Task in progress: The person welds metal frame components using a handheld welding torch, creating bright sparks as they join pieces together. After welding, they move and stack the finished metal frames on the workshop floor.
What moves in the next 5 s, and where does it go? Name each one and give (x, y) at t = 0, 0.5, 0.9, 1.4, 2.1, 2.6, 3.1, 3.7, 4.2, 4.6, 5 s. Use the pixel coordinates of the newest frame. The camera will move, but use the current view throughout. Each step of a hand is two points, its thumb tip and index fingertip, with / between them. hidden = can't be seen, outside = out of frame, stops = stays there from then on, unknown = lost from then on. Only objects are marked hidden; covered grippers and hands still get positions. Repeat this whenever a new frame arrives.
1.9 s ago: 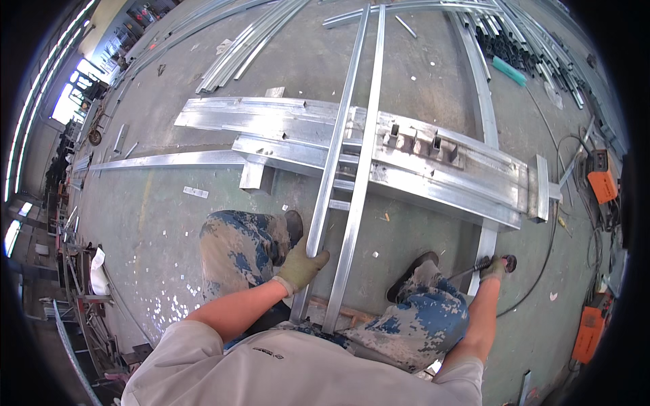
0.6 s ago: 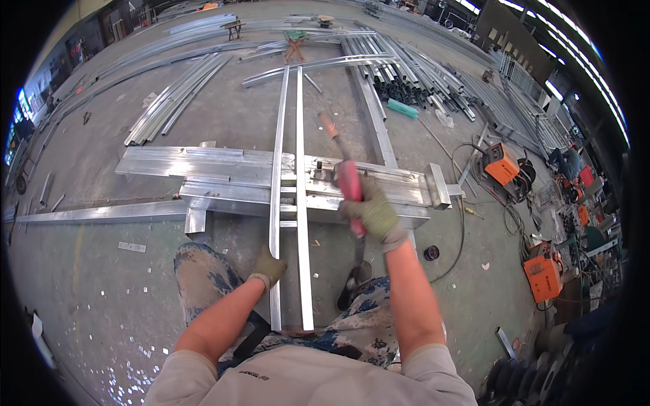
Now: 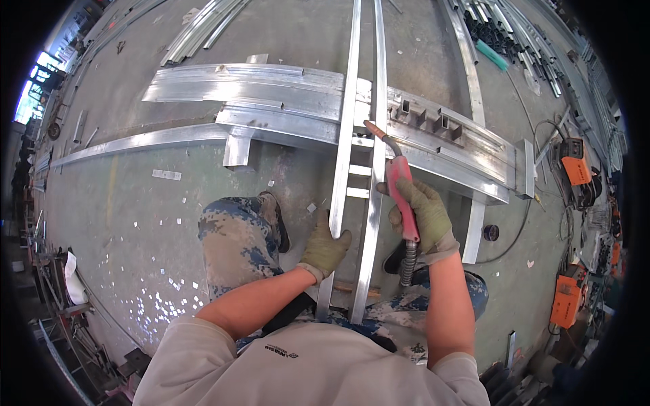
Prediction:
red-handled welding torch: (400, 175) (389, 166) (384, 167) (384, 165) (384, 165) (385, 166) stops
right hand: (403, 179)/(390, 182) (392, 171)/(382, 174) (390, 174)/(377, 178) (388, 171)/(377, 175) (388, 171)/(376, 179) (387, 174)/(377, 182) (387, 174)/(377, 180) (389, 175)/(381, 177) (394, 176)/(383, 177) stops

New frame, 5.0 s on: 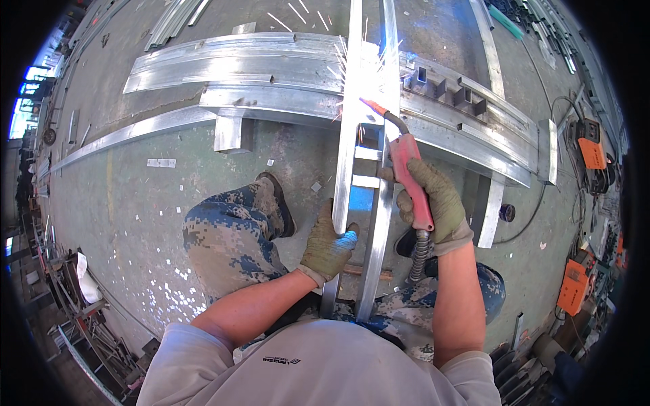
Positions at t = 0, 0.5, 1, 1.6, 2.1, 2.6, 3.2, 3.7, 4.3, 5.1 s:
red-handled welding torch: (404, 153) (403, 152) (400, 149) (405, 147) (414, 164) (403, 176) stops
right hand: (415, 162)/(396, 160) (413, 161)/(396, 158) (410, 159)/(392, 155) (412, 156)/(395, 154) (417, 176)/(403, 175) (412, 185)/(396, 183) (406, 184)/(391, 182) (406, 185)/(391, 187) (409, 187)/(394, 186) (414, 185)/(398, 185)

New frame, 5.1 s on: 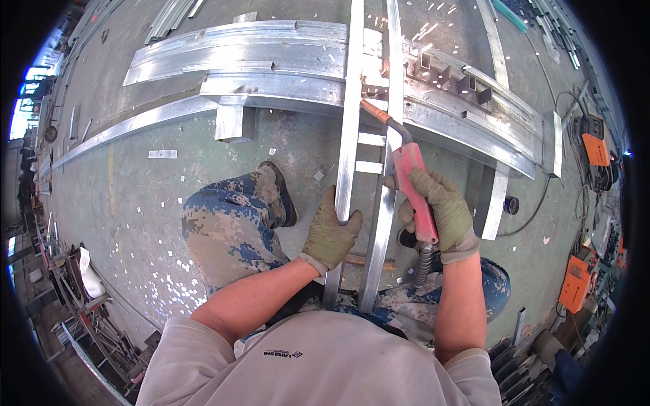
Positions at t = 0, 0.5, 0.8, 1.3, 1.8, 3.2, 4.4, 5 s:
red-handled welding torch: (408, 161) (410, 163) (409, 164) (408, 200) stops
right hand: (418, 172)/(401, 172) (420, 172)/(403, 173) (418, 175)/(401, 175) (415, 213)/(402, 208) (410, 213)/(395, 207) stops

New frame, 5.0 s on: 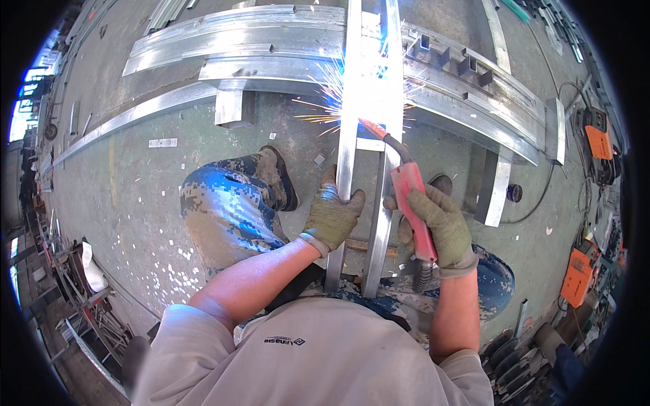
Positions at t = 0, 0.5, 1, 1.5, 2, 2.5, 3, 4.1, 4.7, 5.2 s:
long metal frame with short rungs: (375, 61) (375, 61) (375, 61) (376, 61) (376, 60) (375, 61) (376, 60) (376, 43) stops
left hand: (362, 193)/(341, 167) (360, 194)/(345, 169) (362, 193)/(345, 168) (362, 195)/(349, 173) (362, 192)/(338, 165) (363, 192)/(339, 164) (363, 192)/(344, 167) (362, 186)/(352, 174) stops

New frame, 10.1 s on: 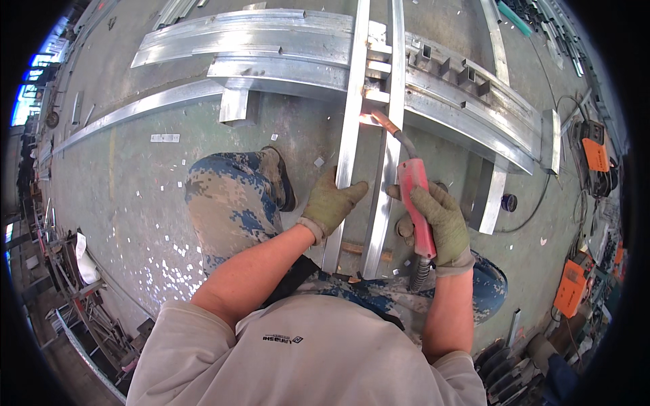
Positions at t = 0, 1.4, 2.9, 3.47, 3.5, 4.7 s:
red-handled welding torch: (412, 177) (401, 191) (413, 191) stops
left hand: (363, 185)/(353, 174) (411, 193)/(397, 176) (409, 206)/(399, 181) stops
right hand: (416, 192)/(403, 181) (392, 212)/(407, 190) (404, 210)/(415, 194) stops

